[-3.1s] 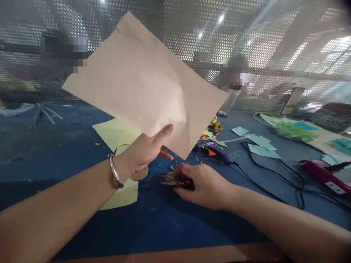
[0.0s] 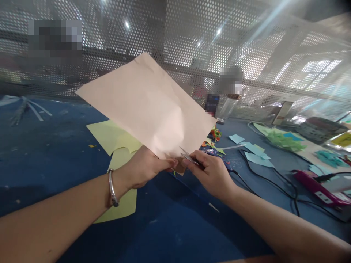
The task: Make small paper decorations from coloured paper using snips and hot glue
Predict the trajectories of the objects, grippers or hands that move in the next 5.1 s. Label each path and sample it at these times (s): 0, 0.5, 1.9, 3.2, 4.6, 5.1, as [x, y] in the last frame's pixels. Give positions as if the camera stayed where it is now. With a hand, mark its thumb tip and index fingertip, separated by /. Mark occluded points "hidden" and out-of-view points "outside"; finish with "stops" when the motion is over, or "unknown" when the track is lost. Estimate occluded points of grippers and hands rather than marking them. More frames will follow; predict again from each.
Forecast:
pale pink paper sheet: [148, 108] [141, 100] [157, 120] [157, 117] [165, 128] [159, 140]
small thread snips: [191, 159] [199, 152] [198, 155] [198, 155] [201, 154] [198, 154]
left hand: [184, 161]/[189, 157] [181, 156]/[179, 160] [180, 151]/[183, 147] [187, 157]/[190, 153] stops

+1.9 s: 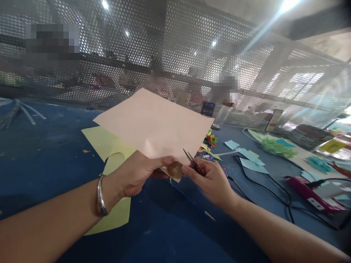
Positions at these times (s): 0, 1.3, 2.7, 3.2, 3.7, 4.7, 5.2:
pale pink paper sheet: [155, 128] [154, 125] [162, 136] [155, 148] stops
left hand: [177, 158]/[179, 155] [183, 165]/[187, 161] stops

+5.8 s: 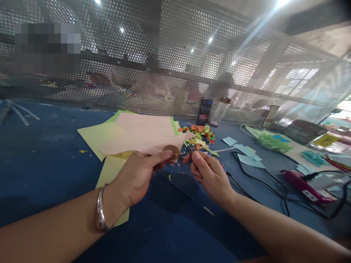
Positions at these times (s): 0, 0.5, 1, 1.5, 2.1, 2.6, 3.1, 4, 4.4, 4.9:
small brown cardboard disc: [172, 153] [174, 153] [176, 155] stops
left hand: [175, 151]/[176, 151] [176, 150]/[179, 151] [179, 154]/[182, 153] stops
right hand: [193, 153]/[186, 166] [188, 157]/[186, 171] stops

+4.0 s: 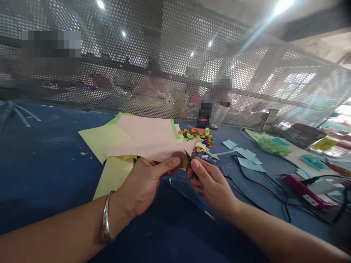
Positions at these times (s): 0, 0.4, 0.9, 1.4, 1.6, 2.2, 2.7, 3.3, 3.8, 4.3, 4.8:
pale pink paper sheet: [153, 148] [153, 148] [153, 148] [154, 147] [154, 146] [159, 142] [158, 139] [158, 140] [160, 139] [160, 140] [161, 137]
left hand: [183, 159]/[186, 156] [183, 158]/[186, 157] [183, 157]/[185, 156] [184, 158]/[185, 159] [184, 157]/[187, 162] [183, 160]/[183, 161] [183, 159]/[174, 144] [182, 159]/[175, 143] [178, 160]/[172, 145] [177, 159]/[170, 145] [185, 169]/[177, 144]

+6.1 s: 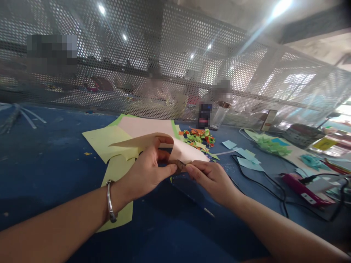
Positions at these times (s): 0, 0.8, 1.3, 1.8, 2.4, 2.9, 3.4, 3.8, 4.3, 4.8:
pale pink paper sheet: [165, 142] [167, 141] [168, 146] [168, 147] stops
left hand: [181, 166]/[175, 146] [181, 164]/[175, 145] [183, 165]/[175, 158] [183, 164]/[179, 162] [184, 165]/[181, 165] [185, 165]/[180, 164] [185, 164]/[181, 161] [184, 166]/[182, 164] stops

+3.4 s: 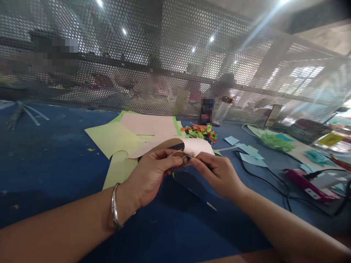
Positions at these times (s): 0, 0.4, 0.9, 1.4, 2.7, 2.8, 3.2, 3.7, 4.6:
left hand: [187, 159]/[184, 155] [187, 160]/[185, 159] [187, 160]/[185, 160] [188, 161]/[184, 159] [192, 164]/[189, 163] [193, 165]/[188, 163] [191, 163]/[189, 164] [190, 163]/[187, 164] [188, 161]/[186, 163]

